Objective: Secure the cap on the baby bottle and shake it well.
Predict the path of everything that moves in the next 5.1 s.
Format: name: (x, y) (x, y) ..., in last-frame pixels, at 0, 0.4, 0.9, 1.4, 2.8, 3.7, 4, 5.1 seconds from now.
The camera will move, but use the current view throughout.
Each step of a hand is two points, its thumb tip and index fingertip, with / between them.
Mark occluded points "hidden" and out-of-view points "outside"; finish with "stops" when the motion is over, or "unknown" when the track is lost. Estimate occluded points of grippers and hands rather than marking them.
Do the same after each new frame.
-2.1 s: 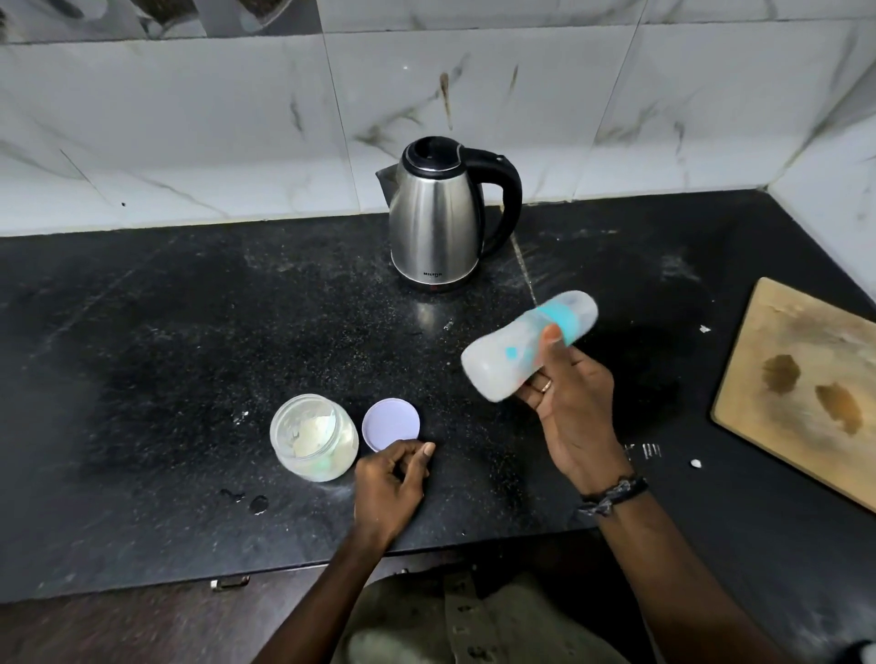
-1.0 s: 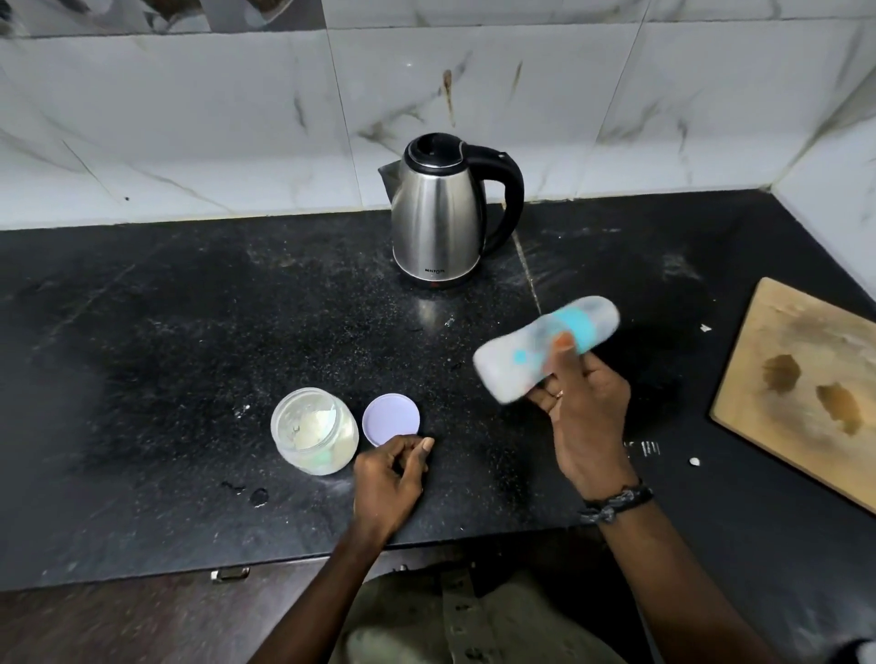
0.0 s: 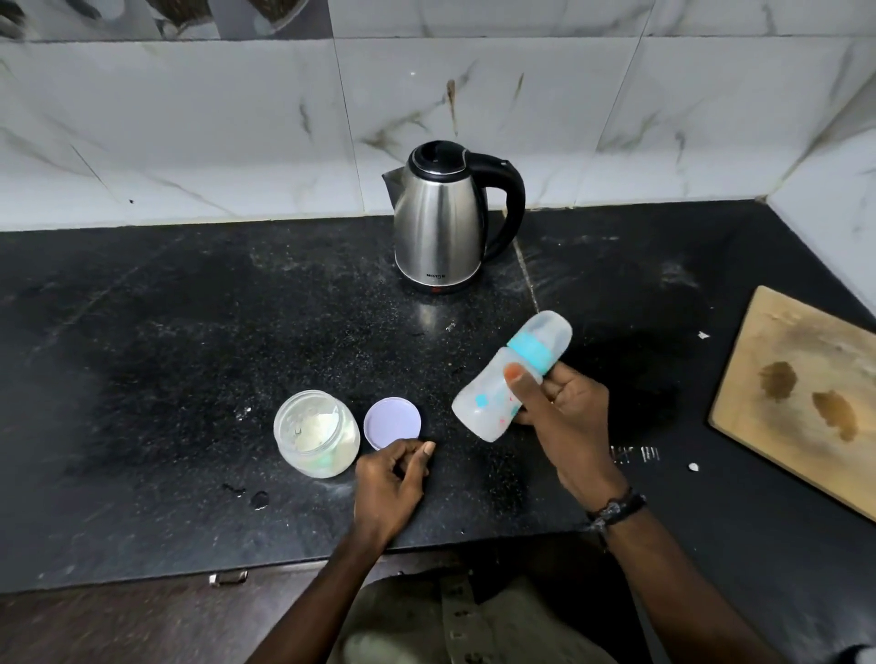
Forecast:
baby bottle with turquoise collar: (512, 376) (549, 350) (540, 350) (519, 357) (513, 368) (521, 374) (521, 375) (515, 371)
right hand: (516, 367)/(512, 357) (556, 343)/(539, 339) (542, 346)/(535, 335) (510, 358)/(522, 342) (513, 359)/(517, 346) (520, 367)/(521, 352) (528, 363)/(521, 354) (510, 374)/(518, 344)

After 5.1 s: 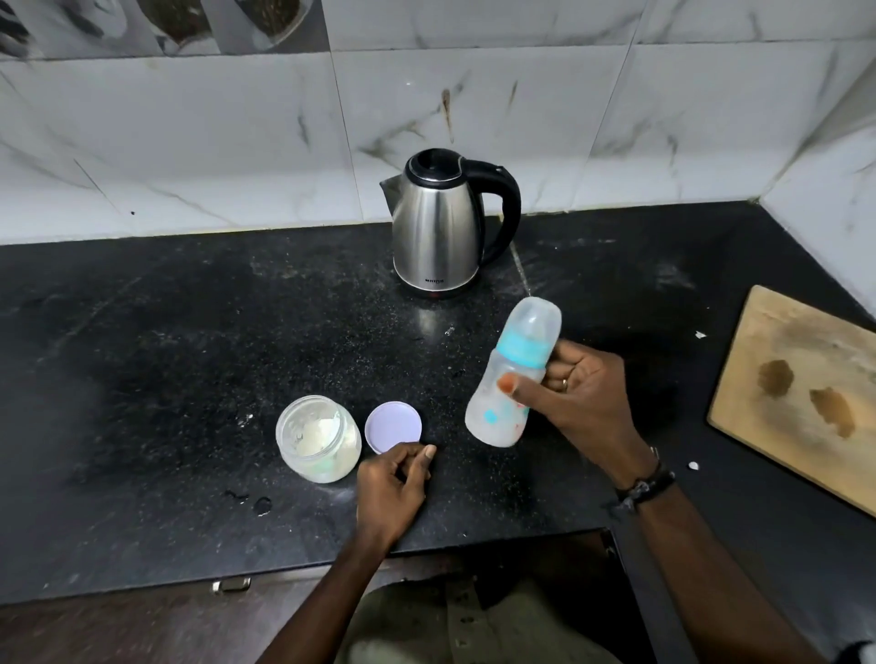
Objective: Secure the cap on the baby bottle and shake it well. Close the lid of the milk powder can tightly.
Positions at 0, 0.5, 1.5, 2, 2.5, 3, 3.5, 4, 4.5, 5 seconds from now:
baby bottle with turquoise collar: (513, 372) (523, 357) (511, 366) (500, 362) (488, 316) (465, 278) (460, 291) stops
left hand: (425, 444)/(432, 450) (425, 444)/(430, 455) (426, 443)/(432, 456) (425, 442)/(433, 452) (424, 443)/(429, 459) (425, 443)/(423, 459) (424, 440)/(425, 458) (422, 441)/(421, 454) (389, 466)/(388, 471) (350, 478)/(300, 492)
right hand: (508, 375)/(516, 345) (520, 354)/(524, 338) (517, 354)/(511, 351) (496, 381)/(503, 349) (477, 337)/(497, 306) (450, 290)/(472, 272) (444, 310)/(469, 285) (479, 325)/(508, 302) (431, 399)/(439, 404) (370, 469)/(377, 398)

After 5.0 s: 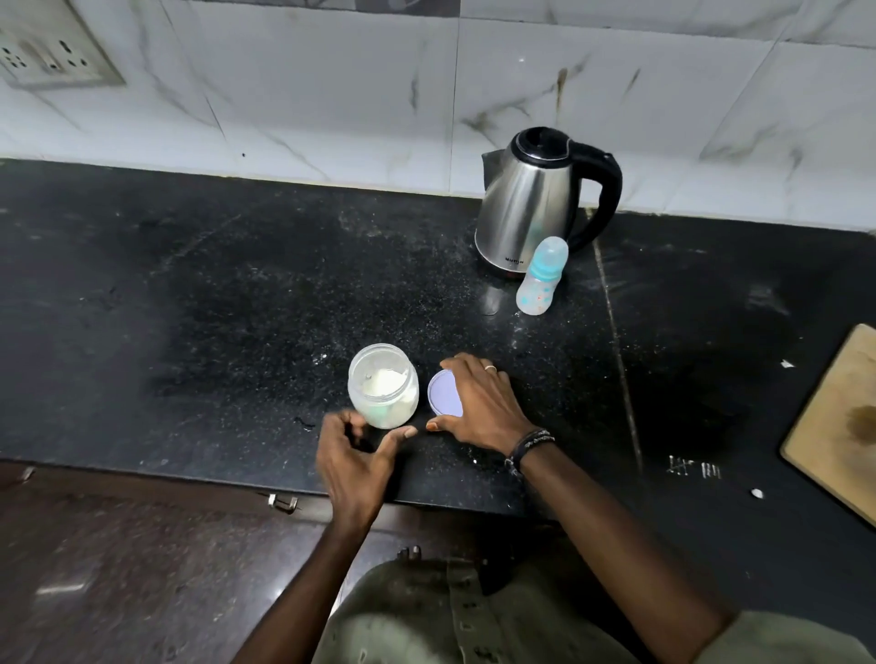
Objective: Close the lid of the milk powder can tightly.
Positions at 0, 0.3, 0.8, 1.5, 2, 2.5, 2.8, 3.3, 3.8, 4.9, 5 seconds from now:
clear milk powder jar: (383, 387) (383, 387) (390, 388) (463, 391) (473, 400) (485, 411) (483, 407) (483, 408) (479, 402) (465, 410) (465, 408)
round lavender lid: (450, 393) (453, 390) (480, 355) (474, 355) (491, 368) (509, 385) (504, 379) (505, 382) (501, 372) (483, 377) (484, 376)
left hand: (413, 427)/(365, 430) (425, 423)/(344, 380) (432, 404)/(365, 364) (492, 415)/(440, 346) (504, 424)/(454, 358) (517, 439)/(473, 360) (516, 433)/(466, 363) (516, 434)/(469, 357) (510, 430)/(462, 357) (502, 428)/(446, 373) (505, 430)/(447, 371)
right hand: (428, 426)/(444, 361) (433, 412)/(447, 358) (460, 359)/(470, 324) (469, 392)/(487, 359) (513, 407)/(452, 351) (475, 358)/(533, 374) (487, 374)/(527, 364) (470, 357)/(530, 369) (484, 408)/(470, 322) (447, 377)/(503, 366) (449, 374)/(505, 362)

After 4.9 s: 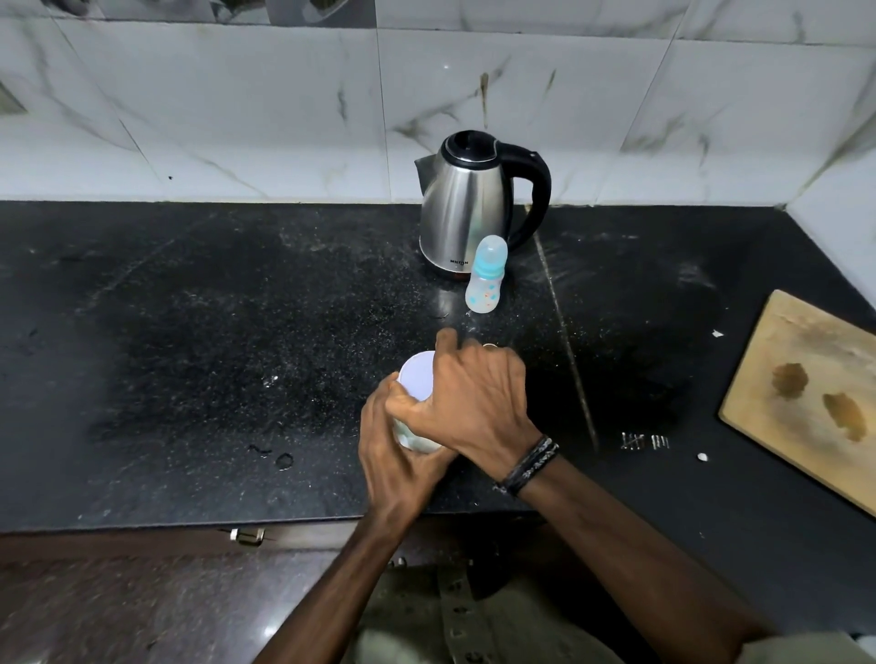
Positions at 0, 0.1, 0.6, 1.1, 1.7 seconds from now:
clear milk powder jar: (422, 415) (421, 413) (413, 335) (432, 281) (432, 285)
round lavender lid: (431, 381) (432, 379) (411, 306) (432, 258) (431, 260)
left hand: (457, 428)/(398, 380) (460, 430)/(399, 379) (451, 350)/(389, 307) (460, 306)/(412, 260) (460, 315)/(410, 266)
right hand: (394, 385)/(449, 367) (395, 381)/(451, 363) (455, 324)/(476, 328) (474, 335)/(484, 341) (463, 338)/(468, 341)

